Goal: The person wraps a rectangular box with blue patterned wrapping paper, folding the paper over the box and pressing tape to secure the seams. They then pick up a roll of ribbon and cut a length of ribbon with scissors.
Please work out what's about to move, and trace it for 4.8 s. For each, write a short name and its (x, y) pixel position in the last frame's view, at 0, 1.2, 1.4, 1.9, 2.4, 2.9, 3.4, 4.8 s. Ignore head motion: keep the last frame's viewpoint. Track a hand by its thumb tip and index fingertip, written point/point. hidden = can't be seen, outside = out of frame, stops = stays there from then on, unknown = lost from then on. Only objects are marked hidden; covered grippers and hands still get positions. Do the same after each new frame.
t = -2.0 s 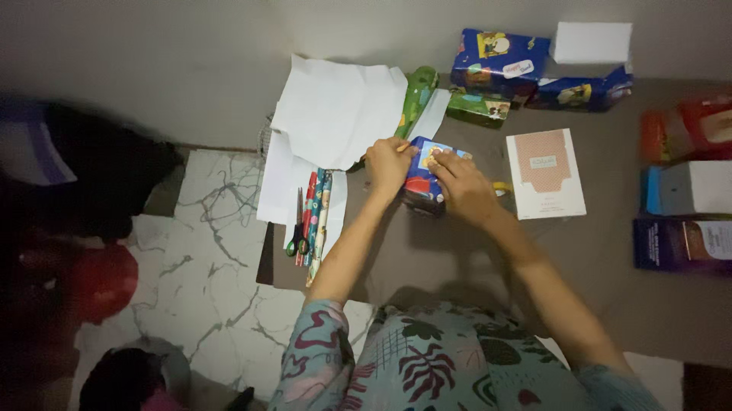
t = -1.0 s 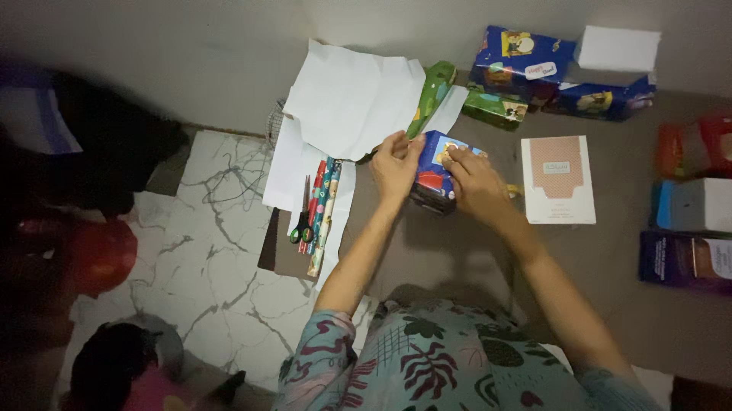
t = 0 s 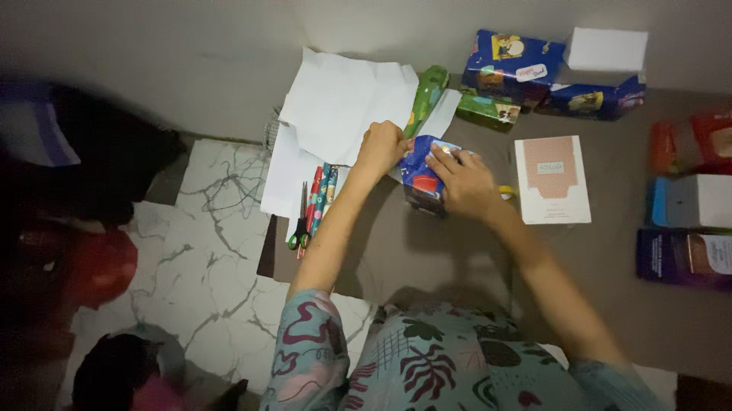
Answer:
tall box partly wrapped in blue patterned paper: (431, 172) (432, 174) (430, 174) (431, 171) (431, 171) (437, 192) (443, 199) (438, 200)
left hand: (413, 144)/(402, 145) (413, 167)/(403, 155) (413, 171)/(399, 164) (412, 169)/(403, 157) (412, 168)/(406, 163) (416, 172)/(414, 160) (441, 167)/(435, 160) (427, 177)/(424, 160)
right hand: (446, 188)/(429, 157) (443, 193)/(428, 160) (432, 195)/(429, 162) (440, 203)/(437, 171) (438, 183)/(432, 164) (425, 166)/(424, 159) (437, 168)/(439, 166) (440, 171)/(441, 166)

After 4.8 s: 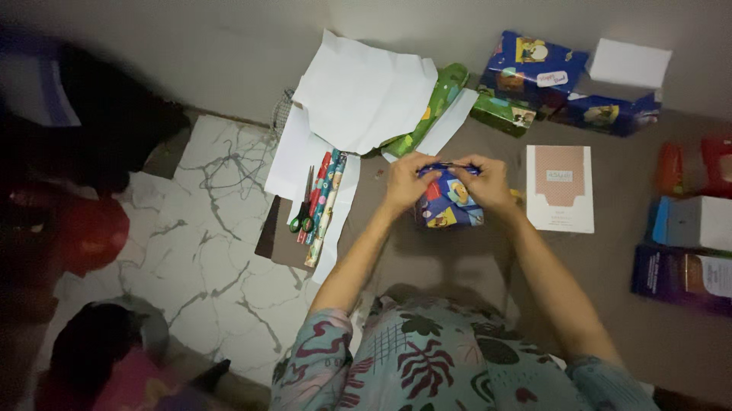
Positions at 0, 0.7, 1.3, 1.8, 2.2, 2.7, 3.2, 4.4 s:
tall box partly wrapped in blue patterned paper: (448, 198) (449, 202) (444, 200) (447, 200) (445, 214) (452, 234) (650, 275) (665, 253)
left hand: (440, 174)/(439, 156) (431, 179)/(445, 170) (420, 183)/(437, 175) (438, 181)/(440, 171) (441, 194)/(446, 185) (451, 213)/(462, 196) (484, 196)/(484, 196) (554, 222)/(553, 219)
right hand: (452, 169)/(454, 165) (461, 182)/(458, 175) (463, 195)/(453, 183) (449, 234)/(448, 182) (456, 255)/(456, 199) (448, 264)/(472, 227) (602, 295)/(685, 287) (613, 277)/(694, 261)

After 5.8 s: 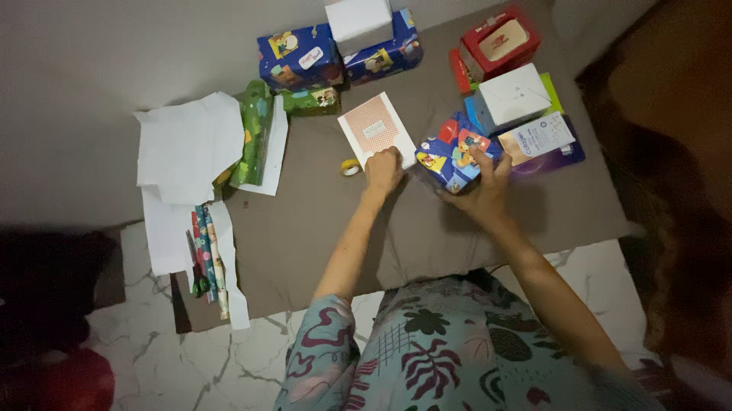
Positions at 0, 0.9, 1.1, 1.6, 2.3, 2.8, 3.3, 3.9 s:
left hand: (396, 159)/(395, 157) (446, 138)/(451, 127) (451, 140)/(453, 128) (453, 146)/(459, 131) (448, 156)/(457, 145) (445, 158)/(458, 146) (444, 166)/(456, 154) (444, 174)/(459, 148)

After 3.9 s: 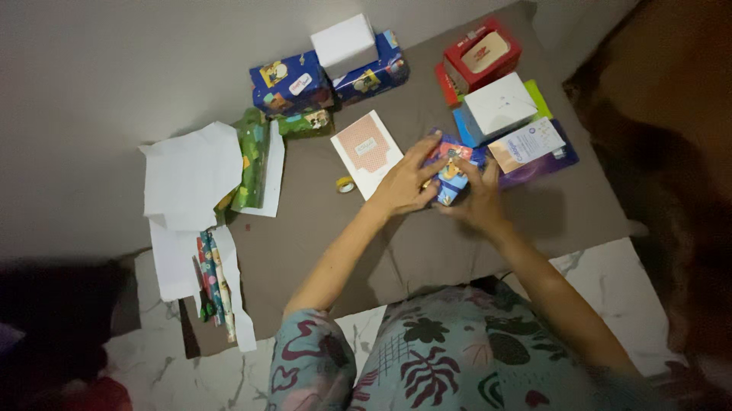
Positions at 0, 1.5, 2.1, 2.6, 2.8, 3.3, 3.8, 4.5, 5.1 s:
tall box partly wrapped in blue patterned paper: (452, 170) (461, 156) stops
pink and white perfume box: (369, 153) (369, 153) (366, 173) (361, 169) (353, 175) (349, 174) (369, 164) (325, 154) (337, 147)
small yellow tape roll: (345, 185) (345, 185) (345, 185) (345, 185) (345, 185) (345, 185) (345, 185) (345, 185) (360, 174)
scissors with black and green handles: (204, 293) (204, 293) (204, 293) (218, 284) (217, 287) (212, 290) (182, 282) (282, 167) (332, 137)
left hand: (433, 183)/(445, 157) (330, 256)/(328, 245) (277, 262)/(276, 257) (241, 285)/(238, 286) (237, 291)/(237, 291) (240, 302)/(237, 302) (204, 302)/(211, 287) (310, 189)/(305, 182) (356, 156)/(354, 145)
right hand: (438, 206)/(457, 159) (488, 215)/(500, 198) (375, 217)/(402, 171) (395, 208)/(401, 171) (400, 205)/(380, 154) (389, 176)/(366, 146) (402, 178)/(416, 163) (381, 162)/(394, 148) (381, 183)/(386, 168)

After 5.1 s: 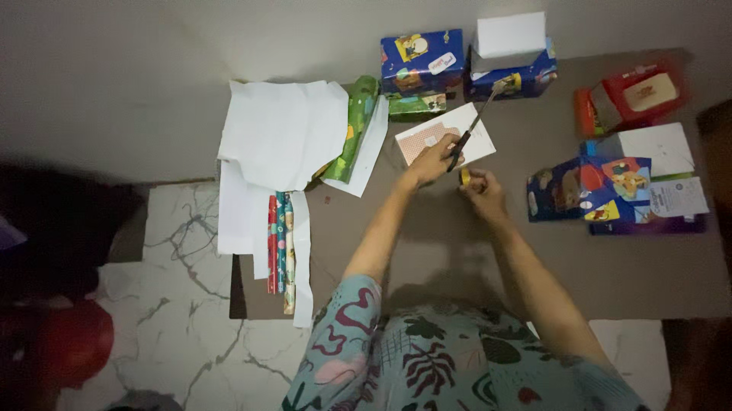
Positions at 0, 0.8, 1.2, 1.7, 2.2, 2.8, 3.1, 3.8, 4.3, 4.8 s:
small yellow tape roll: (465, 178) (463, 181) (468, 195) (468, 197) (467, 198) (468, 199) (467, 200) (472, 207) (474, 210) (453, 205)
scissors with black and green handles: (467, 135) (467, 140) (467, 138) (428, 192) (423, 197) (435, 196) (433, 196) (430, 202) (417, 198) (440, 156)
left hand: (462, 157)/(460, 144) (455, 163)/(454, 152) (457, 162)/(455, 151) (415, 211)/(407, 205) (416, 216)/(403, 214) (424, 214)/(424, 203) (420, 216)/(423, 201) (420, 220)/(411, 216) (405, 224)/(408, 207) (447, 190)/(439, 171)
right hand: (462, 187)/(471, 173) (465, 183)/(466, 172) (460, 184)/(456, 185) (467, 186)/(464, 183) (468, 187)/(464, 186) (467, 188)/(465, 186) (468, 190)/(466, 189) (470, 196)/(467, 191) (474, 201)/(472, 196) (452, 198)/(447, 191)

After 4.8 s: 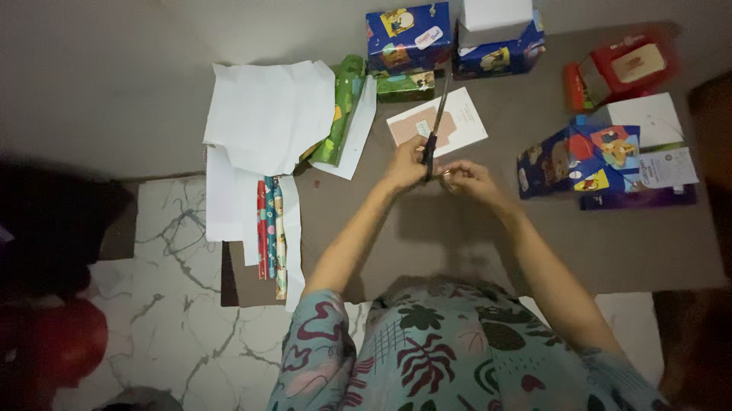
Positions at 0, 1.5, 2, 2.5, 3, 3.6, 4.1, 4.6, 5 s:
small yellow tape roll: (448, 180) (488, 169) (496, 177) (492, 177) (474, 174) (441, 160) (441, 155) (434, 151) (429, 151)
scissors with black and green handles: (433, 135) (359, 154) (357, 163) stops
left hand: (441, 169)/(433, 150) (360, 171)/(356, 169) (438, 166)/(428, 166) (434, 160)/(432, 159) (258, 137)/(253, 130) (282, 109)/(276, 121) (267, 73)/(251, 60) (252, 85)/(250, 81) (331, 98)/(330, 94)
right hand: (447, 178)/(441, 171) (490, 161)/(487, 154) (494, 166)/(490, 160) (493, 168)/(487, 162) (472, 165)/(467, 159) (432, 151)/(427, 145) (434, 146)/(428, 139) (426, 144)/(423, 137) (424, 142)/(419, 136)

